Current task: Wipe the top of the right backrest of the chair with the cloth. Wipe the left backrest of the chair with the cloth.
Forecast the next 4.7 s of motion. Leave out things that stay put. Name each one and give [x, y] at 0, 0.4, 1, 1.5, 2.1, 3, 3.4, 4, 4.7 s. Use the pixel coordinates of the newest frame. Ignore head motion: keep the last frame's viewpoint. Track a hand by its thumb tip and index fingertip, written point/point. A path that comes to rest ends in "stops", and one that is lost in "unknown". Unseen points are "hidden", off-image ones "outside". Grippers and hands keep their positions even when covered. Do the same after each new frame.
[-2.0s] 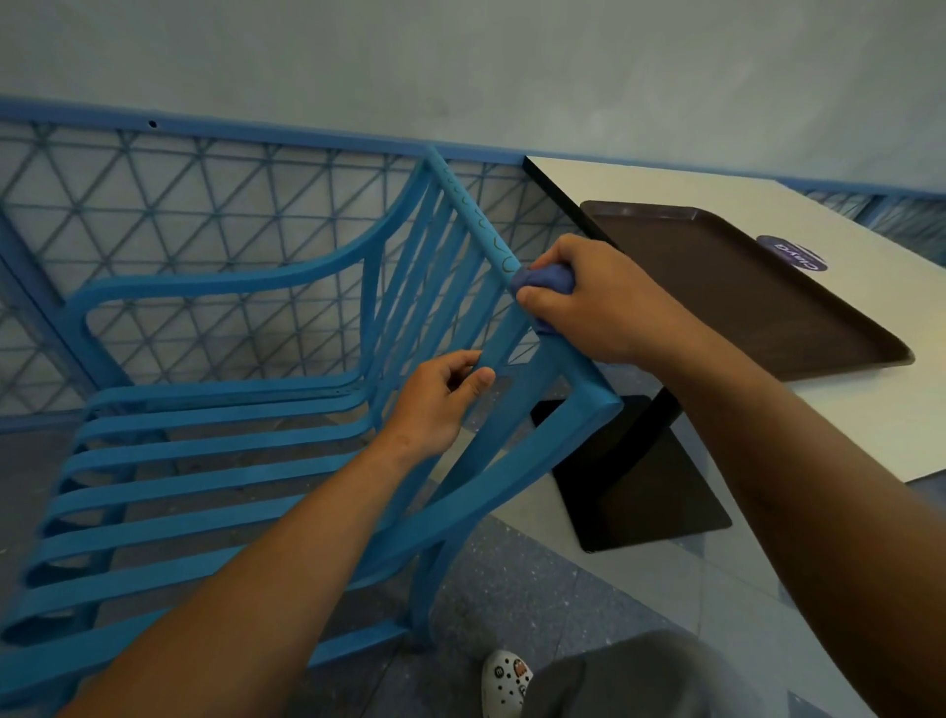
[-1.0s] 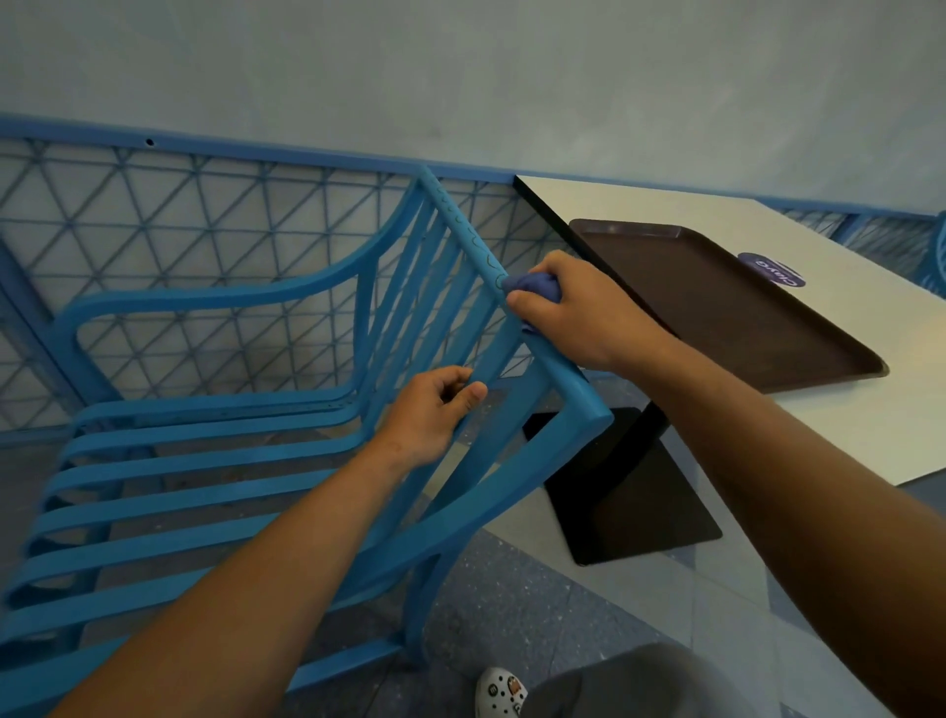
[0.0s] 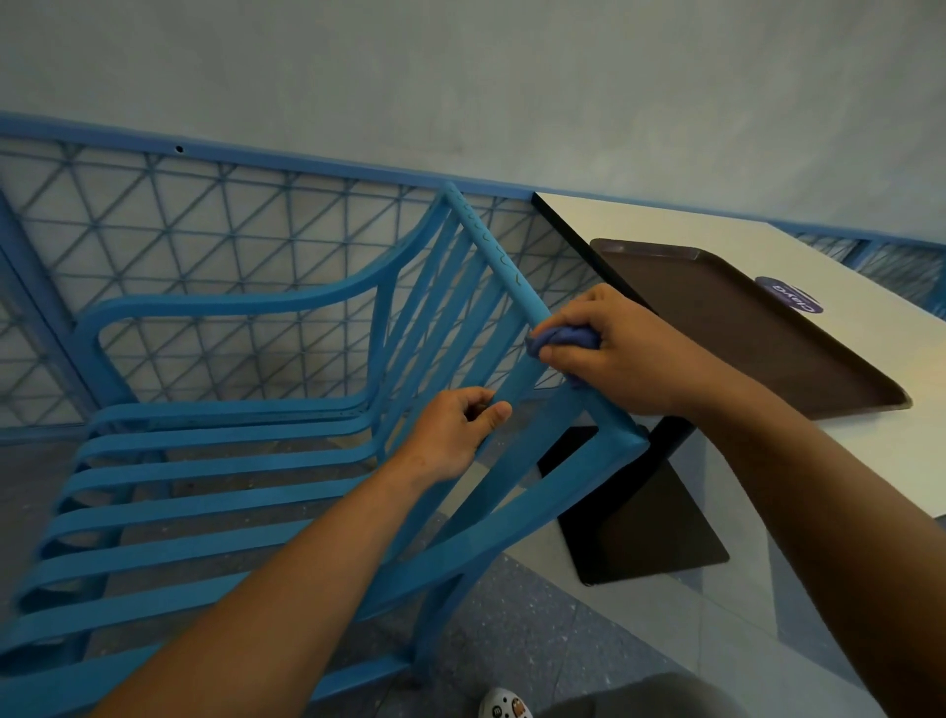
blue slatted armchair: [352, 453] [355, 456] [357, 455] [350, 452] [345, 451] [358, 443] [379, 453] [402, 491] [412, 505]
purple-blue cloth: [565, 339] [542, 316] [536, 285] [526, 271] [523, 266] [510, 244] [529, 265] [569, 305] [593, 402]
left hand: [508, 402]/[513, 410] [507, 403]/[504, 422] [495, 375]/[484, 368] [497, 353]/[487, 356] [496, 354]/[486, 363] [504, 342]/[495, 345] [630, 396]/[569, 320] [653, 455]/[607, 362] [520, 617]/[572, 418]
right hand: [544, 347]/[530, 350] [530, 319]/[518, 331] [524, 285]/[519, 285] [508, 273]/[509, 273] [507, 271]/[502, 272] [497, 245]/[493, 249] [508, 284]/[518, 275] [548, 330]/[560, 308] [568, 398]/[557, 371]

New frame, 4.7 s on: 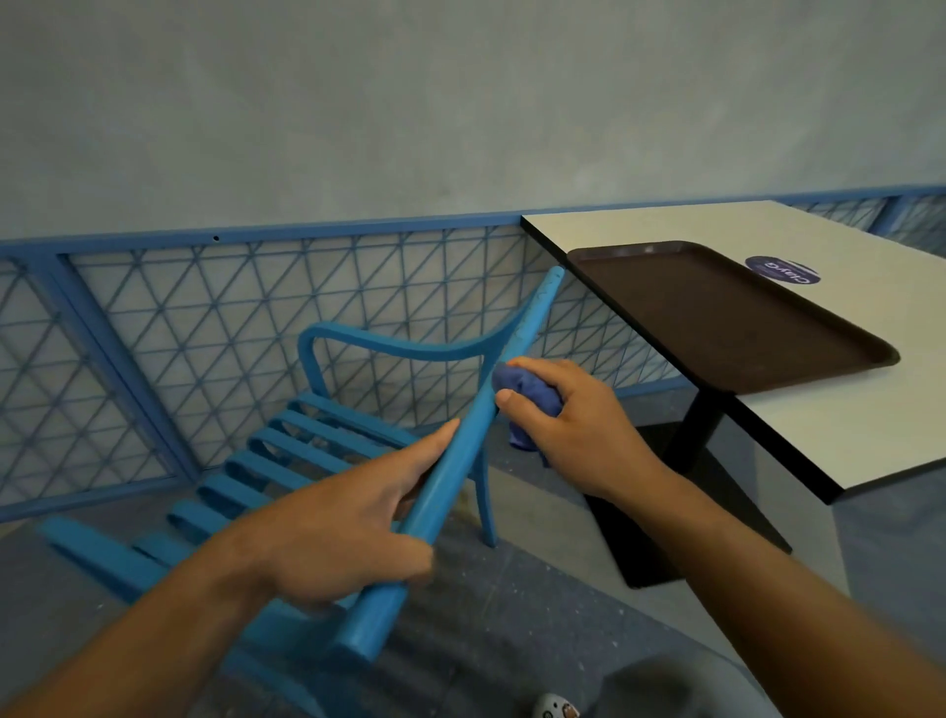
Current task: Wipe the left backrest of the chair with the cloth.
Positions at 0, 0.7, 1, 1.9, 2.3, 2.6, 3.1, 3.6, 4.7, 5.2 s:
blue slatted armchair: [355, 481] [349, 496] [354, 497] [357, 507] [357, 512] [365, 497] [374, 479] [379, 472] stops
purple-blue cloth: [528, 394] [518, 355] [511, 372] [524, 330] [522, 350] [525, 348] [541, 312] [547, 300] [535, 315] [550, 333]
left hand: [446, 561]/[484, 405] [472, 415]/[481, 373] [471, 397]/[487, 366] [472, 397]/[480, 384] [478, 389]/[478, 385] [495, 374]/[491, 357] [502, 362]/[504, 344] [504, 356]/[505, 343] [502, 356]/[503, 346] [516, 346]/[515, 334]
right hand: [503, 393]/[496, 372] [498, 337]/[492, 337] [490, 356]/[485, 350] [508, 317]/[499, 326] [503, 330]/[493, 332] [508, 325]/[499, 326] [527, 293]/[517, 300] [533, 287]/[524, 297] [518, 296]/[514, 310] [538, 313]/[540, 328]

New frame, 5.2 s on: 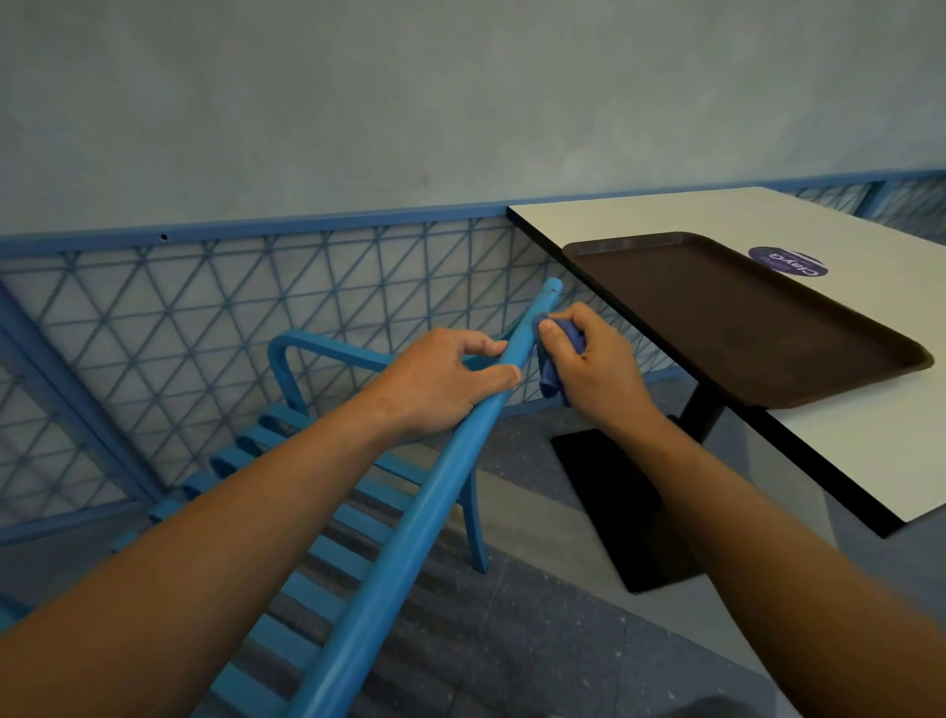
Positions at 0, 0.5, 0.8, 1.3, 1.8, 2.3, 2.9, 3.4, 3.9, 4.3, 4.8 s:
blue slatted armchair: [370, 526] [368, 532] [347, 578] [349, 610] [311, 660] [288, 673] [297, 619] [291, 621] [293, 640] [292, 633] [260, 650]
purple-blue cloth: [559, 346] [541, 317] [532, 317] [536, 350] [525, 425] [546, 437] [532, 413] [517, 428] [539, 415] [555, 405] [588, 387]
left hand: [524, 367]/[520, 351] [520, 366]/[508, 352] [501, 497]/[488, 425] [478, 519]/[507, 445] [385, 612]/[473, 487] [440, 516]/[449, 461] [447, 445]/[424, 440] [441, 454]/[426, 457] [453, 449]/[436, 468] [478, 456]/[466, 444] [443, 500]/[406, 481]
right hand: [544, 323]/[547, 341] [521, 307]/[519, 317] [520, 315]/[518, 329] [518, 349]/[514, 361] [508, 405]/[513, 430] [525, 424]/[515, 398] [512, 394]/[506, 402] [510, 416]/[495, 405] [485, 418]/[479, 426] [530, 393]/[520, 395] [550, 397]/[555, 386]

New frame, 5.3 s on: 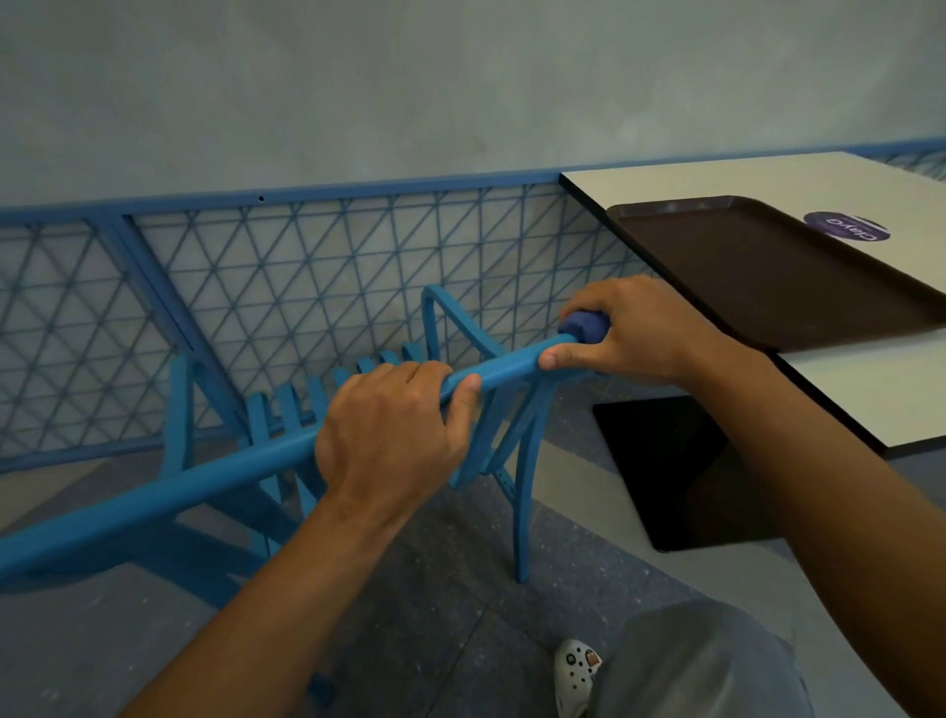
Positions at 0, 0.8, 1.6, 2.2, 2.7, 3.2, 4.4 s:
blue slatted armchair: [340, 481] [394, 479] [369, 452] [376, 459] [364, 430] [367, 440] [366, 370]
purple-blue cloth: [585, 326] [555, 417] [472, 440] [455, 428] [323, 422] [307, 469] [264, 364]
left hand: [467, 374]/[439, 387] [388, 392]/[373, 415] [306, 346]/[267, 313] [357, 378]/[229, 346] [263, 361]/[202, 344] [256, 387]/[225, 365] [200, 315]/[208, 287]
right hand: [541, 352]/[564, 334] [501, 428]/[572, 430] [424, 424]/[433, 444] [428, 417]/[408, 411] [298, 414]/[289, 408] [269, 453]/[298, 469] [243, 365]/[246, 346]

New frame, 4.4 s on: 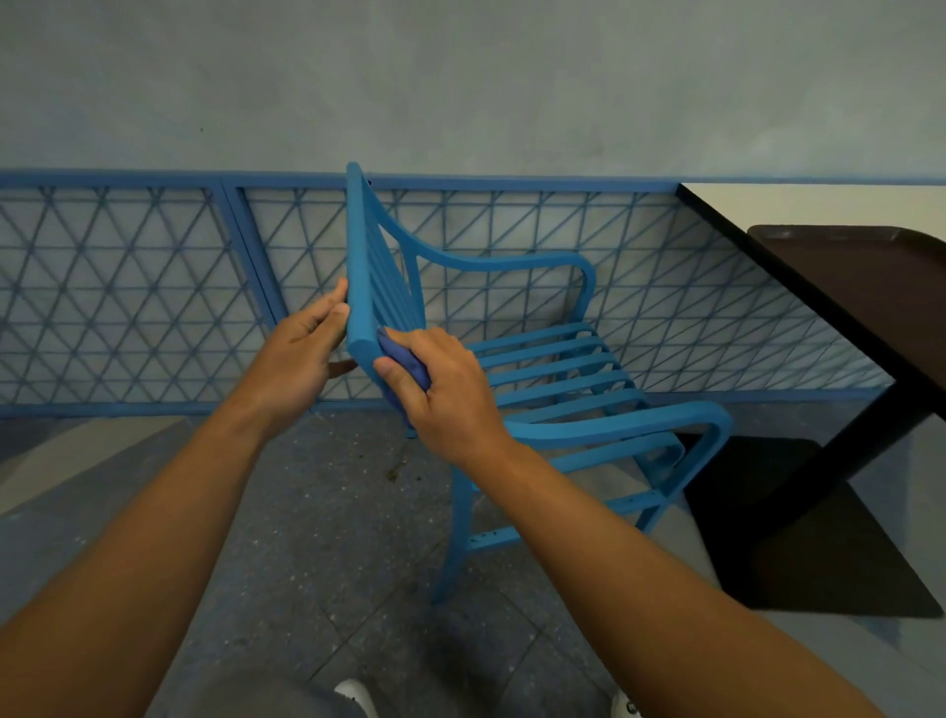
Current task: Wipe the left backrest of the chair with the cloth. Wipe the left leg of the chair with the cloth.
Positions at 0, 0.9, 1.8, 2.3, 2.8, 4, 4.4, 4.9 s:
blue slatted armchair: [503, 382] [490, 396] [490, 388] [474, 381] [468, 382] [483, 393] [496, 402] [526, 412]
purple-blue cloth: [402, 363] [425, 410] [501, 448] [502, 439] [422, 422] [455, 437] [559, 453] [584, 534]
left hand: [344, 303]/[350, 273] [324, 353]/[344, 319] [409, 404]/[412, 384] [411, 402]/[415, 385] [365, 368]/[342, 317] [420, 420]/[421, 404] [462, 452]/[459, 434] [484, 491]/[482, 493]
right hand: [384, 361]/[384, 341] [405, 407]/[410, 397] [492, 422]/[485, 419] [502, 417]/[490, 416] [422, 399]/[416, 367] [445, 420]/[442, 390] [560, 442]/[559, 422] [600, 513]/[595, 502]

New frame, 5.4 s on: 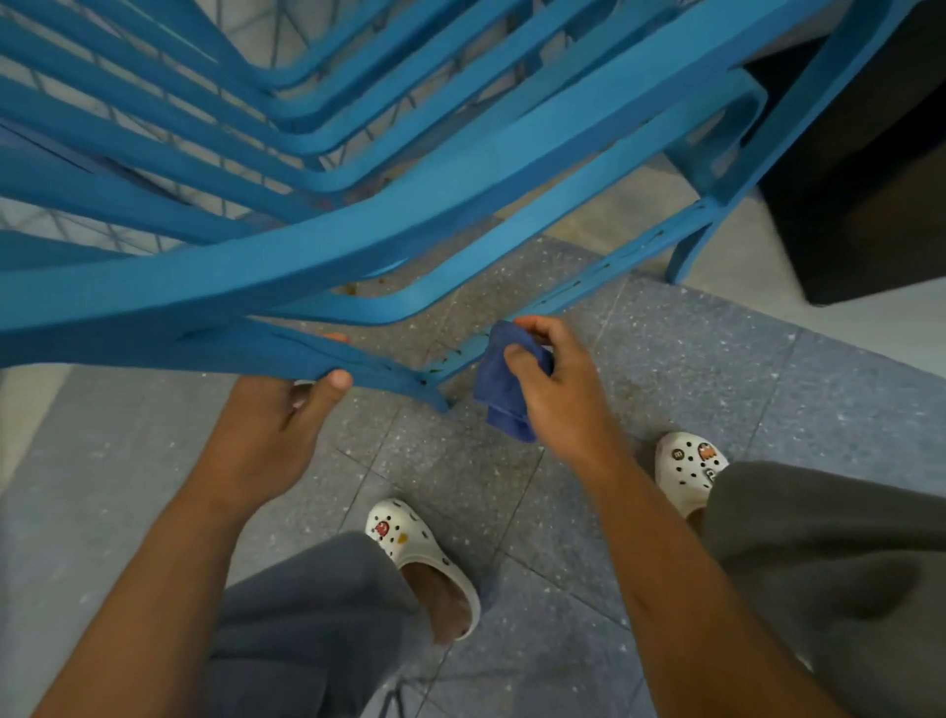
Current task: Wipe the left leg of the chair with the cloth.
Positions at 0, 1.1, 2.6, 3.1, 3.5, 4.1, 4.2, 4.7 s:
blue slatted armchair: [377, 163] [276, 192] [305, 177] [333, 177] [297, 179] [333, 193] [333, 193] [328, 203]
purple-blue cloth: [507, 379] [362, 395] [350, 384] [337, 402] [389, 403] [485, 418] [478, 410] [433, 393]
left hand: [342, 367]/[360, 345] [239, 351]/[255, 328] [243, 296]/[357, 191] [276, 292]/[370, 190] [304, 279]/[382, 163] [393, 420]/[406, 382] [369, 405]/[363, 390] [386, 412]/[375, 349]
right hand: [514, 348]/[510, 326] [357, 359]/[341, 341] [346, 358]/[335, 316] [328, 363]/[320, 336] [387, 376]/[375, 358] [481, 396]/[476, 376] [476, 390]/[469, 368] [426, 373]/[425, 345]

